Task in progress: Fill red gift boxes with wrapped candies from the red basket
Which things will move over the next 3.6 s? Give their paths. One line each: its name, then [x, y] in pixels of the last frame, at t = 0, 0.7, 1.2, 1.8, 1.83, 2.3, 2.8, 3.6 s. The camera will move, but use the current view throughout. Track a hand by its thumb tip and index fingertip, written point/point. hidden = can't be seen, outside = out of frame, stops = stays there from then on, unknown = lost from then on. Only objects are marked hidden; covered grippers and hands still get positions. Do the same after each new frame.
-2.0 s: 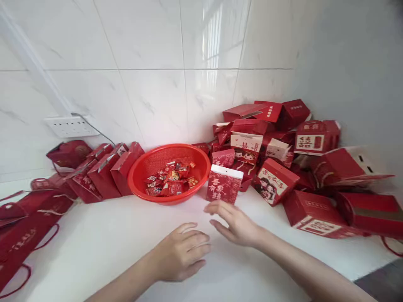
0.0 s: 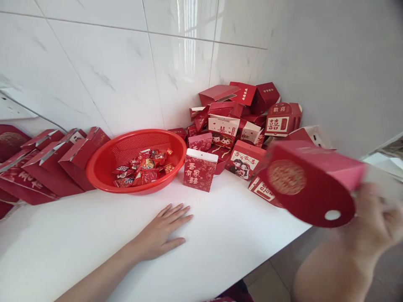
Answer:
red gift box with rounded flaps and gold emblem: [309, 180] [171, 236] [171, 231] [170, 220] [170, 220] [166, 229] [160, 230] [152, 236]
left hand: [183, 240]/[193, 217] [158, 225]/[174, 219] [136, 243]/[153, 244] [147, 235]/[160, 228] [148, 235]/[160, 229] [158, 250]/[164, 249] [159, 256]/[157, 245] [146, 264]/[146, 208]
right hand: [338, 179]/[323, 168] [180, 196]/[176, 200] [190, 228]/[179, 224] [188, 229]/[179, 222] [187, 227]/[177, 221] [186, 231]/[182, 233] [179, 236]/[170, 217] [180, 225]/[170, 210]

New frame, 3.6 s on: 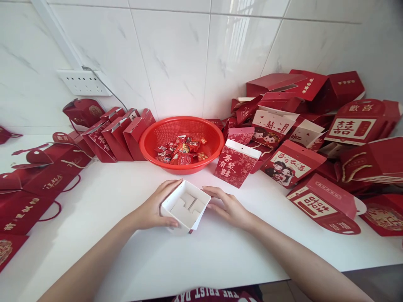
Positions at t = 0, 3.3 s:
red gift box with rounded flaps and gold emblem: [186, 206] [192, 186]
left hand: [179, 226]/[182, 181] [192, 200]/[183, 172]
right hand: [210, 205]/[203, 188] [179, 160]/[181, 158]

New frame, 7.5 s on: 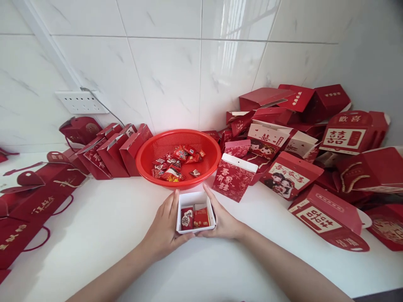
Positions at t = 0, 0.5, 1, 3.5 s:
left hand: [192, 236]/[179, 194] [197, 158]/[199, 152] [204, 152]/[203, 148] [186, 235]/[183, 191]

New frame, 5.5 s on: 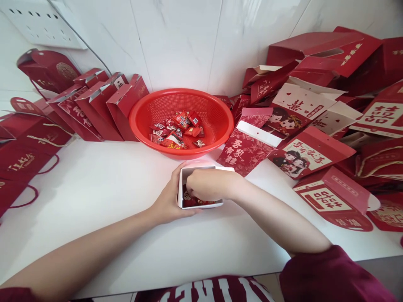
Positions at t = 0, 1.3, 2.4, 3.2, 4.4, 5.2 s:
red gift box with rounded flaps and gold emblem: [201, 189] [202, 190] [201, 186] [201, 190] [197, 200] [197, 200]
left hand: [201, 212]/[186, 161] [201, 214]/[188, 163] [199, 216]/[180, 160] [189, 206]/[192, 189] [183, 199]/[190, 184] [180, 198]/[193, 190]
right hand: [197, 193]/[198, 200] [207, 193]/[199, 201] [252, 162]/[241, 158] [219, 192]/[215, 188] [212, 195]/[208, 169] [213, 190]/[203, 184]

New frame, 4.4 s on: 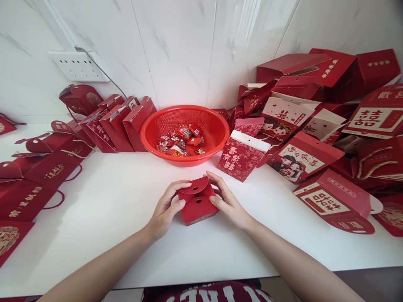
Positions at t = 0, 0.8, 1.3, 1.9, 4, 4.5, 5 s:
red gift box with rounded flaps and gold emblem: [198, 201] [198, 202] [197, 202] [193, 205] [88, 175] stops
left hand: [184, 199]/[190, 187] [182, 198]/[193, 191] [183, 199]/[194, 191] [199, 223]/[200, 189] [54, 86]/[44, 92] [69, 87]/[68, 87] [81, 88]/[76, 84]
right hand: [210, 196]/[207, 173] [211, 191]/[202, 186] [208, 203]/[201, 181] [201, 212]/[198, 183] [209, 188]/[204, 181] stops

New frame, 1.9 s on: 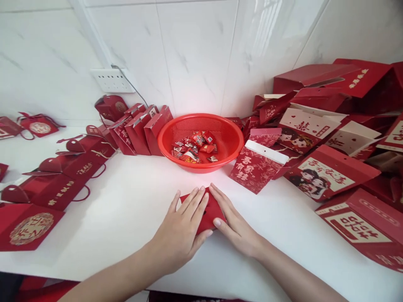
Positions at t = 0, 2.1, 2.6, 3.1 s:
red gift box with rounded flaps and gold emblem: [205, 211] [112, 173] stops
left hand: [210, 230]/[213, 196] [93, 96]/[85, 101] [103, 96]/[103, 96] [113, 97]/[109, 94]
right hand: [213, 219]/[211, 189] [221, 195]/[216, 188] stops

